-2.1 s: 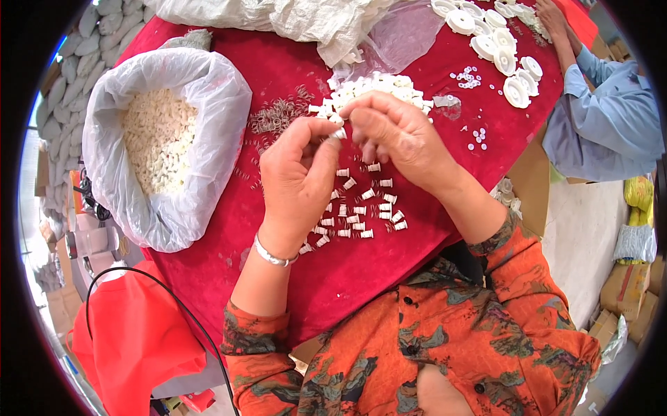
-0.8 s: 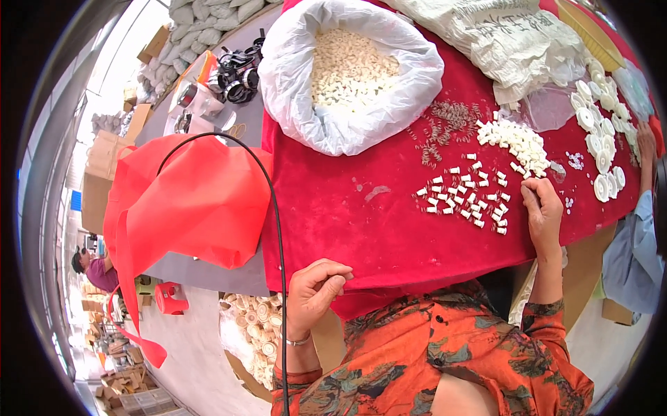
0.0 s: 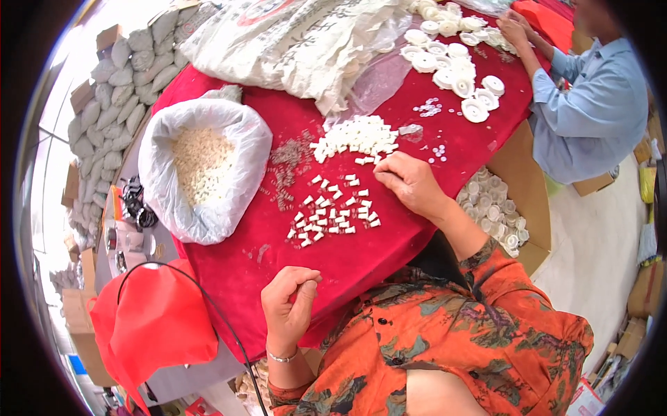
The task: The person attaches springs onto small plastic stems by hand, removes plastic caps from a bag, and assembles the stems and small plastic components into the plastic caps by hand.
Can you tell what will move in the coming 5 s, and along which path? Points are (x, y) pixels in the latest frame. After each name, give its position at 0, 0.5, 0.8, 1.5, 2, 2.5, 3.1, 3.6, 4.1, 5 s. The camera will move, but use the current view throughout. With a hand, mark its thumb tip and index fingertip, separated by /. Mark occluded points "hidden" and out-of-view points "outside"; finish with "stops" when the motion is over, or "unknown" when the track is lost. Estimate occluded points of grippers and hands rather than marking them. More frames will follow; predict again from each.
white woven sack with plastic liner: (297, 44) (297, 44) (291, 39) (284, 38) (262, 37) (264, 45) (258, 37) (285, 34) (277, 32) (276, 26)
bunch of white plastic caps: hidden hidden hidden (341, 71) (341, 71) (341, 71) (325, 47) (329, 69) (332, 87) (382, 56)
left hand: (311, 281)/(315, 276) (319, 122)/(320, 117) (355, 95)/(340, 84) (260, 63)/(269, 59) (192, 72)/(198, 63) (276, 71)/(270, 68) (249, 60)/(248, 53) (269, 62)/(266, 58) (279, 64)/(282, 66) (257, 56)/(265, 49)
right hand: (380, 178)/(381, 175) (356, 63)/(358, 69) (327, 37)/(329, 44) (359, 40)/(359, 37) (292, 45)/(283, 44) (294, 23)/(294, 22) (298, 17)/(293, 13) (260, 65)/(255, 63) (291, 53)/(285, 50) (284, 55)/(281, 49)

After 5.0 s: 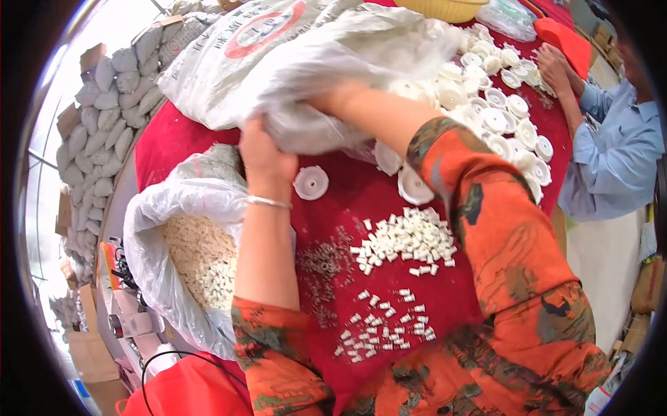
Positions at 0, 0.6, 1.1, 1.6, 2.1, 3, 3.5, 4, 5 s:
white woven sack with plastic liner: (283, 62) (260, 72) (292, 106) (312, 313) stops
bunch of white plastic caps: (422, 104) (404, 142) (427, 174) (437, 160) (427, 171) stops
round white plastic cap: (311, 183) (311, 183) (311, 183) (318, 182) (342, 288) (383, 374) (409, 387) (407, 365) (377, 337)
small white stem with spring: hidden hidden hidden hidden hidden (429, 334) (423, 354) hidden hidden
left hand: (257, 109)/(267, 95) (281, 124)/(277, 128) (287, 144)/(288, 143) (320, 196)/(316, 186) (308, 269)/(312, 269) (348, 348)/(355, 338) (384, 346)/(397, 334) (387, 343)/(386, 323) (346, 327)/(348, 311)
right hand: (292, 99)/(286, 89) (346, 88)/(340, 77) (396, 167)/(389, 145) (446, 177)/(444, 169) (428, 209)/(423, 197) (437, 330)/(433, 321) (422, 352)/(420, 351) (427, 334)/(428, 325) (431, 174)/(438, 150)

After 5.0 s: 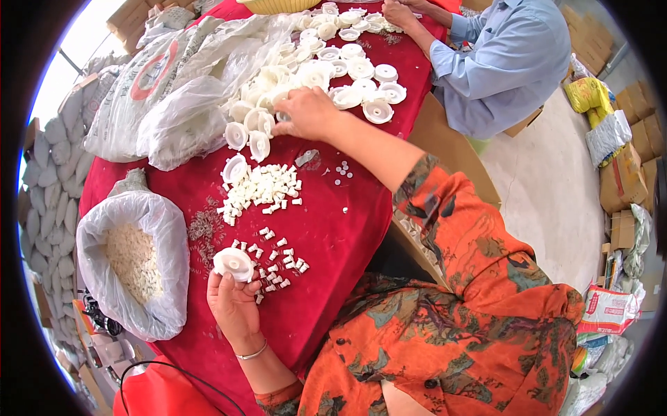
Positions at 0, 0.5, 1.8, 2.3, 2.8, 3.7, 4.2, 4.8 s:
round white plastic cap: (233, 265) (238, 274) (235, 272) (234, 259) (249, 254) (260, 255) (264, 258) (276, 260)
small white stem with spring: hidden hidden hidden (305, 265) (306, 268) (256, 267) (260, 269) hidden
left hand: (226, 273)/(226, 260) (227, 280)/(230, 266) (224, 281)/(225, 268) (224, 277)/(223, 267) (237, 273)/(237, 263) (256, 276)/(249, 262) (260, 279)/(251, 263) (268, 282)/(263, 267)
right hand: (276, 134)/(281, 113) (328, 136)/(326, 118) (340, 147)/(335, 130) (317, 264)/(304, 256) (313, 268)/(307, 261) (263, 270)/(263, 263) (266, 276)/(268, 262) (272, 277)/(273, 253)

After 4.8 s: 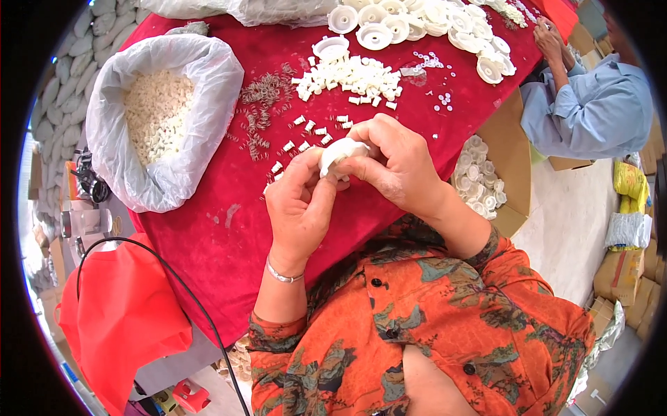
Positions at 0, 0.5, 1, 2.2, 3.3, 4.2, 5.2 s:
round white plastic cap: (342, 155) (347, 180) (339, 183) (341, 150) (331, 147) (333, 162) hidden
left hand: (331, 173)/(335, 152) (316, 167)/(339, 158) (327, 182)/(332, 155) (329, 158)/(326, 124) (330, 153)/(322, 129) (332, 164)/(332, 141) (293, 193)/(306, 179)
right hand: (343, 167)/(357, 141) (349, 184)/(364, 164) (351, 181)/(354, 174) (456, 75)/(456, 74) (350, 163)/(350, 154) (356, 156)/(357, 147) (451, 123)/(452, 119)

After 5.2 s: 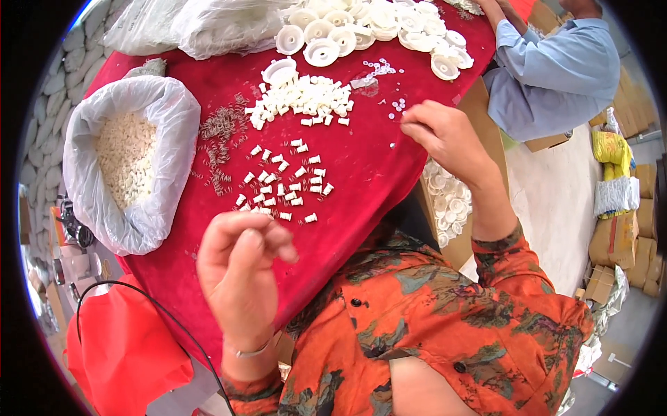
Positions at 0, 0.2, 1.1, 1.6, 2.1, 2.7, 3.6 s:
round white plastic cap: hidden hidden (350, 31) (306, 83) (251, 167) (278, 160) (286, 159)
small white stem with spring: hidden hidden hidden (327, 190) (327, 191) (306, 169) (286, 166)
left hand: (248, 232)/(258, 217) (194, 212)/(210, 196) (261, 178)/(266, 167) (264, 168)/(260, 145) (235, 168)/(236, 149) (263, 174)/(259, 152) (282, 174)/(275, 153)
right hand: (408, 130)/(409, 125) (380, 97)/(380, 91) (352, 34)/(352, 25) (321, 68)/(308, 52) (343, 191)/(337, 181) (316, 177)/(318, 168) (296, 171)/(298, 161)

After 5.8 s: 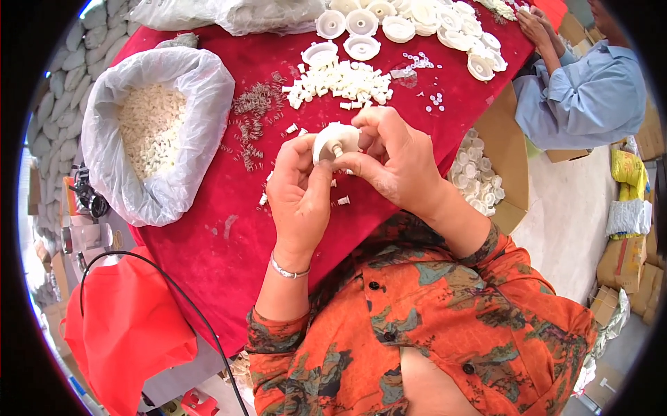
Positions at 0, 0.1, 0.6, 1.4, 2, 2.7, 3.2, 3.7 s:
round white plastic cap: (336, 144) (332, 143) (329, 141) (334, 140) (339, 145) (339, 146) (344, 151) (345, 175)
left hand: (329, 160)/(327, 137) (326, 156)/(322, 137) (318, 157)/(311, 134) (329, 159)/(324, 135) (331, 163)/(329, 141) (327, 161)/(324, 141) (332, 165)/(333, 146) (316, 160)/(336, 150)
right hand: (343, 158)/(354, 130) (343, 161)/(352, 138) (346, 162)/(352, 152) (344, 156)/(345, 148) (345, 160)/(356, 153) (346, 161)/(365, 140) (344, 164)/(355, 138) (355, 177)/(362, 165)

